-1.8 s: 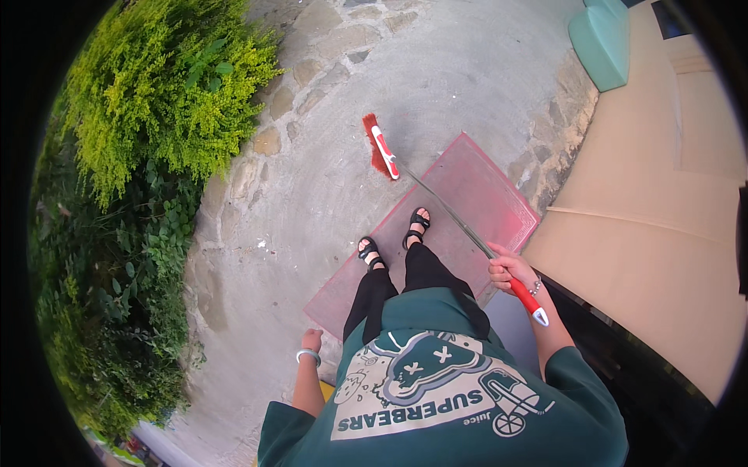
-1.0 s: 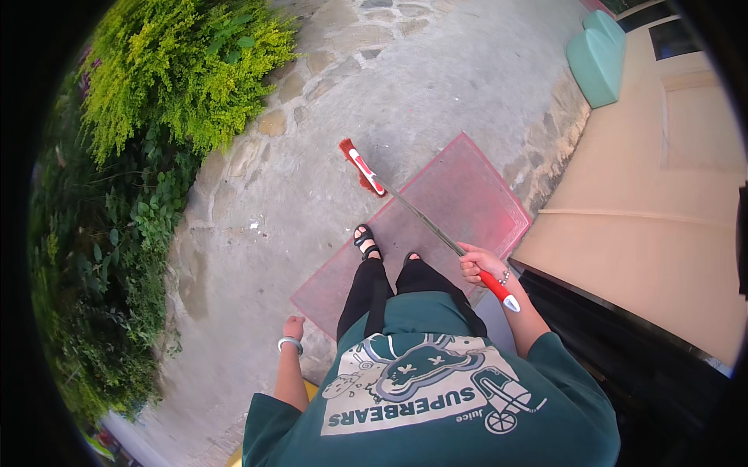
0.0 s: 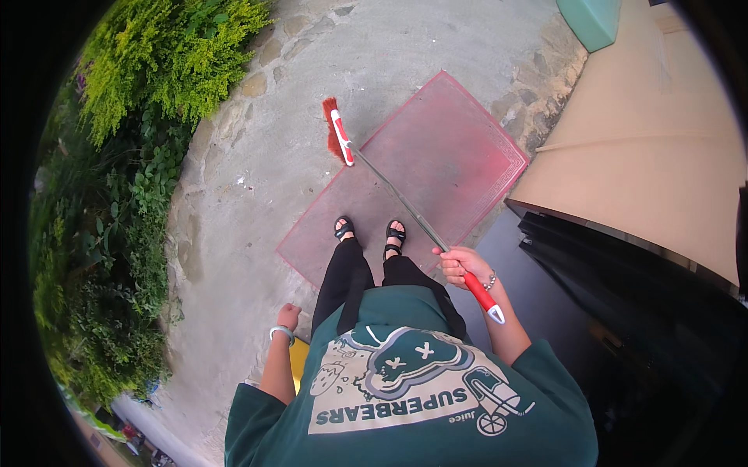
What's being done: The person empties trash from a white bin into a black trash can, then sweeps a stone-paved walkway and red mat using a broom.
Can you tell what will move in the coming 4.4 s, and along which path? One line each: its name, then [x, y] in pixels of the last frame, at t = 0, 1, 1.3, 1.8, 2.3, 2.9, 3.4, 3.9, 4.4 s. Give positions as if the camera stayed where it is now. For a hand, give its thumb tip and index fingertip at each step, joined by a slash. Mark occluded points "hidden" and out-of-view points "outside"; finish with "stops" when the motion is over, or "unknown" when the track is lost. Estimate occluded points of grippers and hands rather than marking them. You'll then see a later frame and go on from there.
red and white broom: [400, 198] [296, 225] [349, 235] [351, 316] [402, 330] [357, 347] [317, 346] [316, 357] [318, 369]
left hand: [299, 308]/[296, 312] [260, 302]/[261, 304] [262, 321]/[263, 323] [289, 363]/[289, 365] [259, 349]/[258, 351] [247, 357]/[247, 358] [253, 364]/[253, 364] [277, 397]/[277, 398] [256, 388]/[256, 388]
right hand: [447, 253]/[441, 252] [330, 273]/[327, 270] [374, 303]/[374, 299] [354, 343]/[355, 346] [392, 364]/[394, 366] [367, 393]/[367, 395] [351, 395]/[346, 396] [307, 365]/[308, 368] [333, 405]/[335, 405]

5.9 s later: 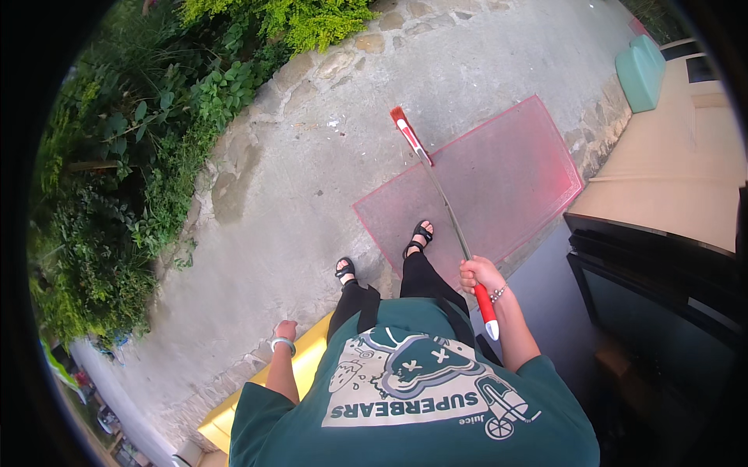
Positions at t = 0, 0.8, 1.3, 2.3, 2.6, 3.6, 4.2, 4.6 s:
red and white broom: [446, 207] [567, 137] [584, 142] [628, 75] [636, 60] [646, 30] [652, 23] [654, 21]
left hand: [295, 323]/[293, 325] [366, 196]/[356, 198] [464, 47]/[456, 49] [537, 13]/[530, 14] outside outside outside outside
right hand: [461, 265]/[464, 266] [575, 193]/[576, 194] [581, 149]/[586, 152] [638, 85]/[634, 81] [643, 69]/[640, 66] [650, 35]/[652, 37] [654, 26]/[655, 27] [655, 24]/[657, 25]

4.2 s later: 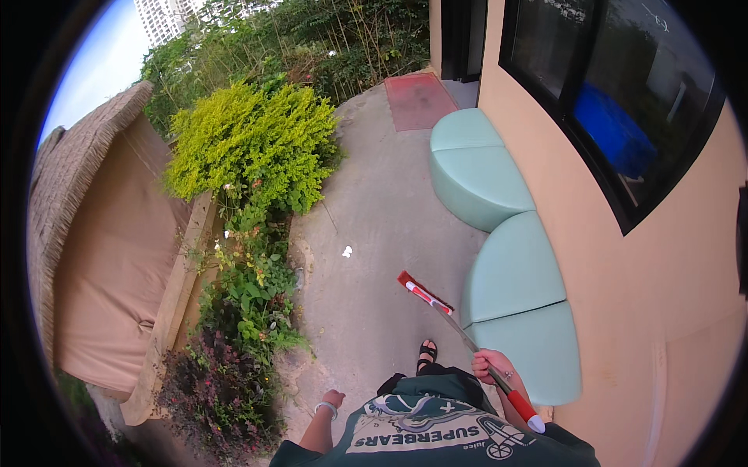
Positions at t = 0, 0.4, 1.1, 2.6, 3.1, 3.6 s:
red and white broom: [464, 337] [447, 236] [416, 108] [458, 53] [477, 52] [508, 60]
left hand: [345, 396]/[341, 397] [337, 359]/[336, 366] [353, 162]/[350, 166] [397, 81]/[397, 84] [421, 68]/[421, 70] [467, 60]/[467, 62]
right hand: [478, 355]/[486, 359] [459, 248]/[468, 249] [422, 115]/[427, 115] [456, 54]/[458, 54] [476, 53]/[477, 53] [505, 60]/[505, 60]

